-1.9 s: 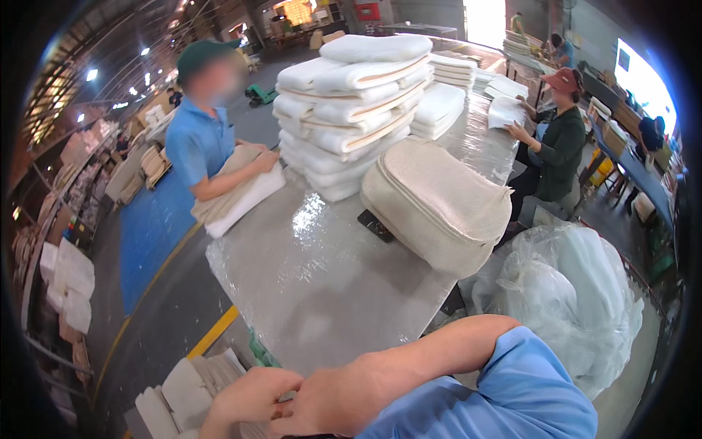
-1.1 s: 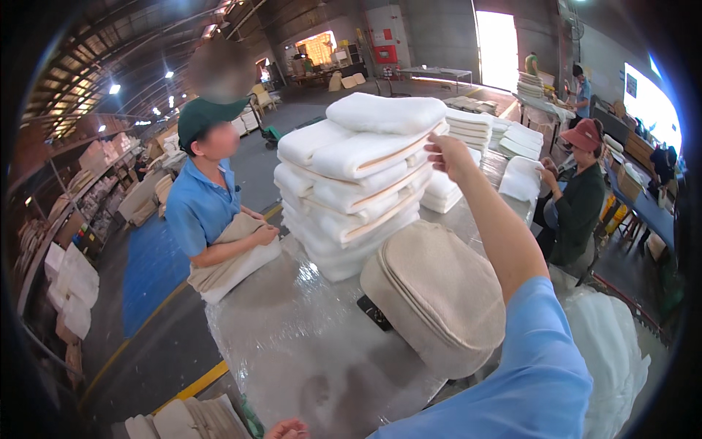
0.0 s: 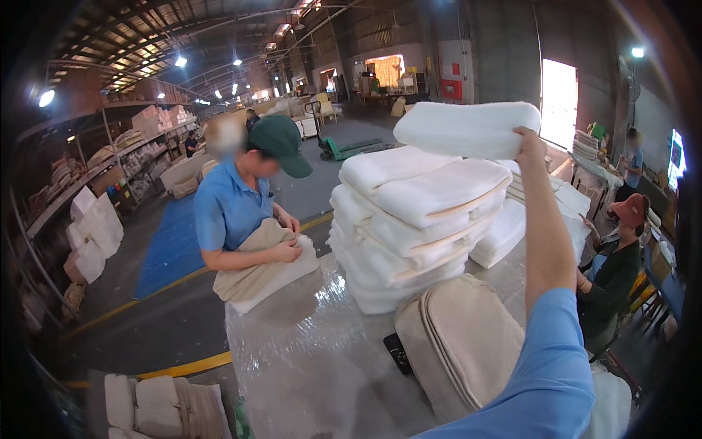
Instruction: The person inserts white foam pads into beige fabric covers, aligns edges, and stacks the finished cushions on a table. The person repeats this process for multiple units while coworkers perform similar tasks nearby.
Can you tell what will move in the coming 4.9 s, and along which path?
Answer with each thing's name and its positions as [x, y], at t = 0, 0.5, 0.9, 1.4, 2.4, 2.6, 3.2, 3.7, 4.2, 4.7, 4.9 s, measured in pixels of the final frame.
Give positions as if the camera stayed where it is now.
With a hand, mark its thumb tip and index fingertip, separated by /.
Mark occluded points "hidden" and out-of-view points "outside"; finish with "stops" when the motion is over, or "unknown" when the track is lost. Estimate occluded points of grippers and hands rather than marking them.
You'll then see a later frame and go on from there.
white foam pad: [466, 130] [392, 351] [313, 438] [380, 421] outside outside outside outside outside outside outside
left hand: outside outside outside outside [239, 425]/[241, 426] outside outside outside outside outside outside
right hand: [515, 123]/[517, 126] [439, 252]/[412, 210] [278, 413]/[253, 408] [179, 415]/[170, 408] [381, 438]/outside [398, 420]/[403, 414] outside/[349, 420] [395, 396]/[396, 400] [421, 412]/[409, 419] outside outside

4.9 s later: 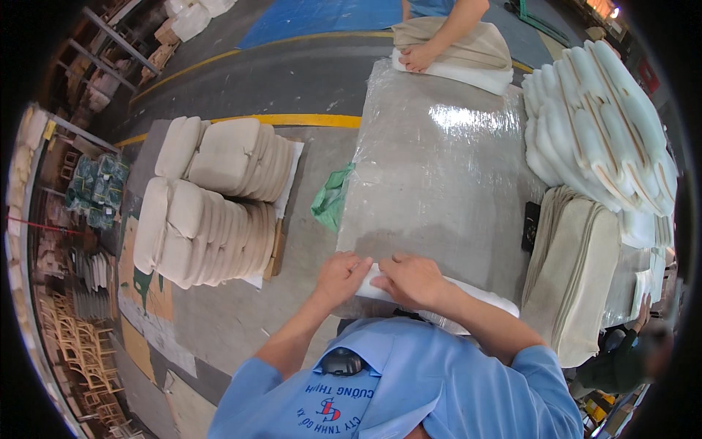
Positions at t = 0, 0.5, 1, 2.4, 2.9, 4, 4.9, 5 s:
white foam pad: [444, 292] [414, 303] [415, 306] [414, 301] [414, 303] [416, 301] [432, 293] [432, 294]
left hand: [369, 262]/[362, 272] [334, 262]/[354, 265] [342, 287]/[333, 267] [327, 278]/[324, 259] [335, 276]/[336, 262] [355, 279]/[346, 255] [406, 305]/[411, 291] [407, 306]/[411, 291]
right hand: [375, 283]/[388, 271] [372, 281]/[379, 284] [350, 280]/[361, 283] [387, 263]/[393, 263] [378, 272]/[390, 276] [396, 267]/[399, 268] [444, 321]/[453, 317] [442, 315]/[452, 314]

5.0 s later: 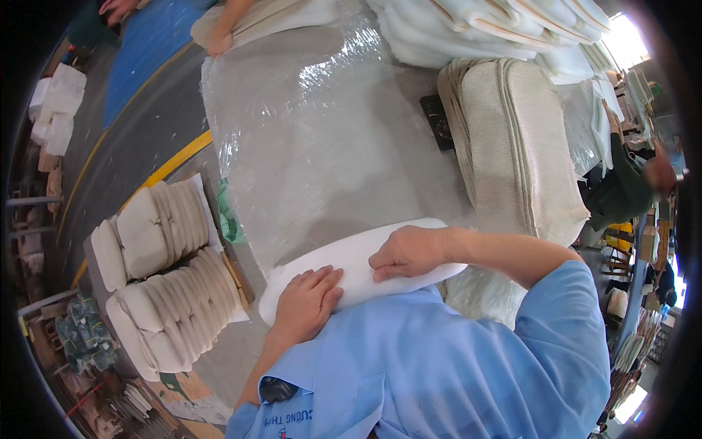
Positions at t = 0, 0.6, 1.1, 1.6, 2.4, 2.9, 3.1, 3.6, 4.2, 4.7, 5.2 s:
white foam pad: [356, 266] [366, 270] [358, 275] [367, 269] [377, 268] [371, 265] [374, 265] [344, 268] [337, 278] [352, 272] [348, 276]
small white fiber scrap: hidden hidden hidden hidden hidden hidden hidden hidden [244, 297] [262, 283] [277, 272]
left hand: [339, 292]/[337, 271] [350, 277]/[350, 262] [309, 272]/[308, 245] [348, 300]/[347, 269] [369, 300]/[370, 272] [368, 298]/[354, 269] [369, 297]/[352, 269] [378, 288]/[363, 255] [243, 305]/[247, 296] [300, 298]/[296, 294] [271, 270]/[277, 268]
right hand: [376, 284]/[390, 272] [361, 240]/[369, 236] [352, 247]/[363, 243] [354, 226]/[361, 223] [302, 228]/[308, 233] [412, 227]/[415, 225] [362, 218]/[363, 220] [390, 213]/[391, 219] [274, 245]/[298, 245] [330, 241]/[340, 238] [331, 226]/[350, 231]

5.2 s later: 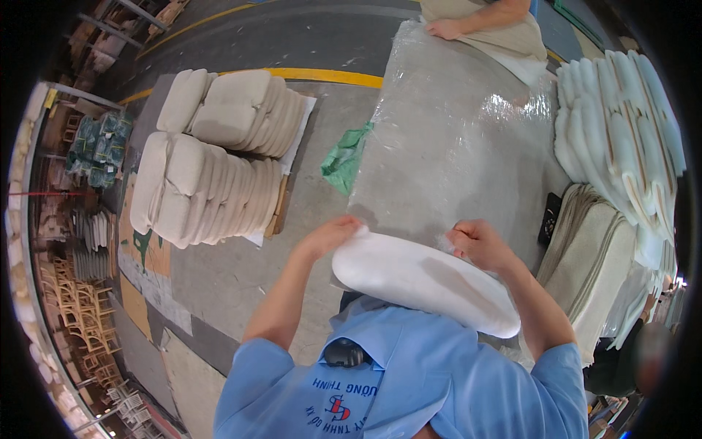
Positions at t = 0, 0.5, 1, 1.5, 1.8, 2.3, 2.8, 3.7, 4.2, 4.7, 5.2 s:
white foam pad: [426, 281] [427, 288] [421, 270] [422, 265] [429, 273] [433, 270] [446, 272] [452, 278] [413, 288] [401, 292] [401, 292]
beige fabric cover: [605, 280] [605, 280] [605, 280] [605, 280] [605, 280] [605, 280] [605, 280] [600, 311] [638, 320] [570, 291] [476, 235]
small white fiber scrap: [361, 230] [428, 257] [309, 203] [341, 161] hidden hidden hidden hidden hidden hidden hidden
left hand: [359, 225]/[362, 227] [439, 240]/[443, 243] [309, 198]/[309, 188] [339, 161]/[345, 159] [361, 143]/[362, 141] [377, 150]/[380, 150] [367, 161]/[377, 151] [403, 260]/[415, 245] [364, 278]/[391, 270] [465, 228]/[460, 184] [468, 162]/[468, 155]
right hand: [450, 234]/[458, 249] [436, 258]/[444, 245] [482, 325]/[478, 295] [497, 302]/[493, 276] [504, 309]/[498, 282] [489, 313]/[486, 283] [480, 306]/[481, 276] [591, 280]/[589, 279] [663, 318]/[660, 317] [638, 265]/[628, 267] [514, 268]/[532, 244]

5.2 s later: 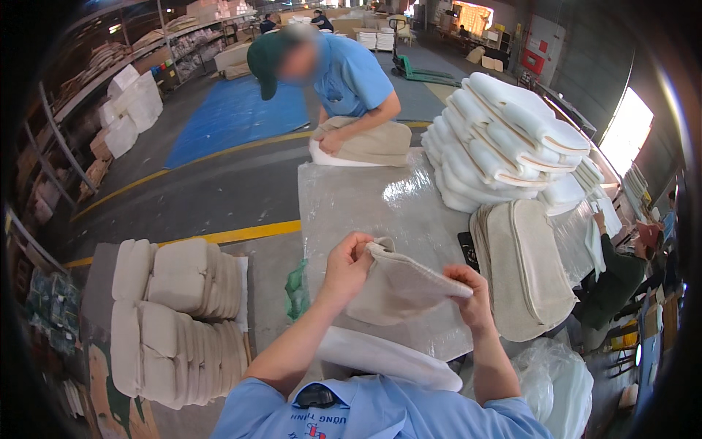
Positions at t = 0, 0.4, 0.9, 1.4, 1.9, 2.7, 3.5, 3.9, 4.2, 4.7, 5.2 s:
beige fabric cover: [404, 285] [402, 279] [412, 289] [418, 299] [422, 306] [417, 318] [403, 327] [403, 321] [398, 300] [404, 293] [485, 331]
left hand: [376, 249]/[374, 246] [358, 268]/[360, 261] [377, 297]/[394, 278] [391, 296]/[414, 278] [413, 306]/[427, 290] [404, 301]/[408, 298] [373, 310]/[390, 307] [363, 299]/[392, 302] [341, 272]/[388, 278] [361, 281]/[400, 266] [413, 323]/[437, 322]
right hand: [443, 289]/[445, 268] [444, 287]/[443, 279] [454, 288]/[452, 280] [445, 304]/[444, 294] [476, 296]/[469, 276] [422, 284]/[412, 301] [407, 290]/[410, 295] [401, 281]/[399, 281] [462, 306]/[437, 278] [464, 260]/[455, 256] [579, 313]/[583, 290]

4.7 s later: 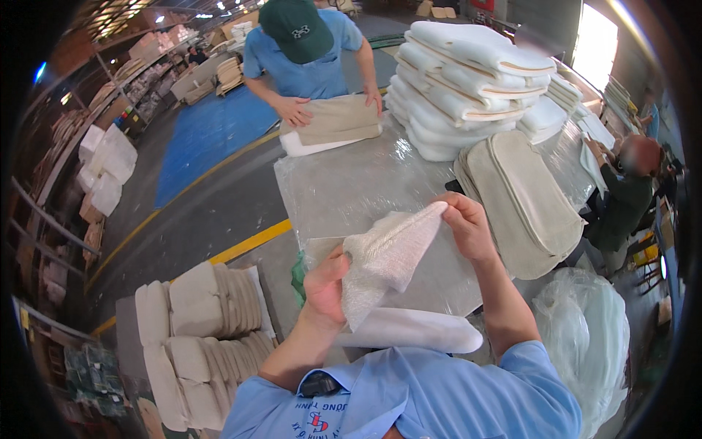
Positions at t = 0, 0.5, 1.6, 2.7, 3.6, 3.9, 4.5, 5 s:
white foam pad: [400, 329] [400, 329] [400, 329] [328, 311] hidden hidden hidden hidden
beige fabric cover: [384, 258] [475, 280] [387, 332] [359, 307] [371, 299] [370, 299] [387, 306] [375, 311]
left hand: [330, 258]/[371, 232] [390, 287]/[416, 281] [318, 329]/[321, 322] [310, 327]/[319, 323] [327, 318]/[336, 320] [328, 317]/[330, 318] [342, 329]/[338, 313] [329, 321]/[323, 305]
right hand: [442, 209]/[433, 207] [582, 237]/[580, 210] [346, 357]/[346, 342] [313, 310]/[313, 309] [320, 299]/[320, 302] [320, 298]/[320, 301] [479, 347]/[459, 300] [453, 333]/[449, 316]

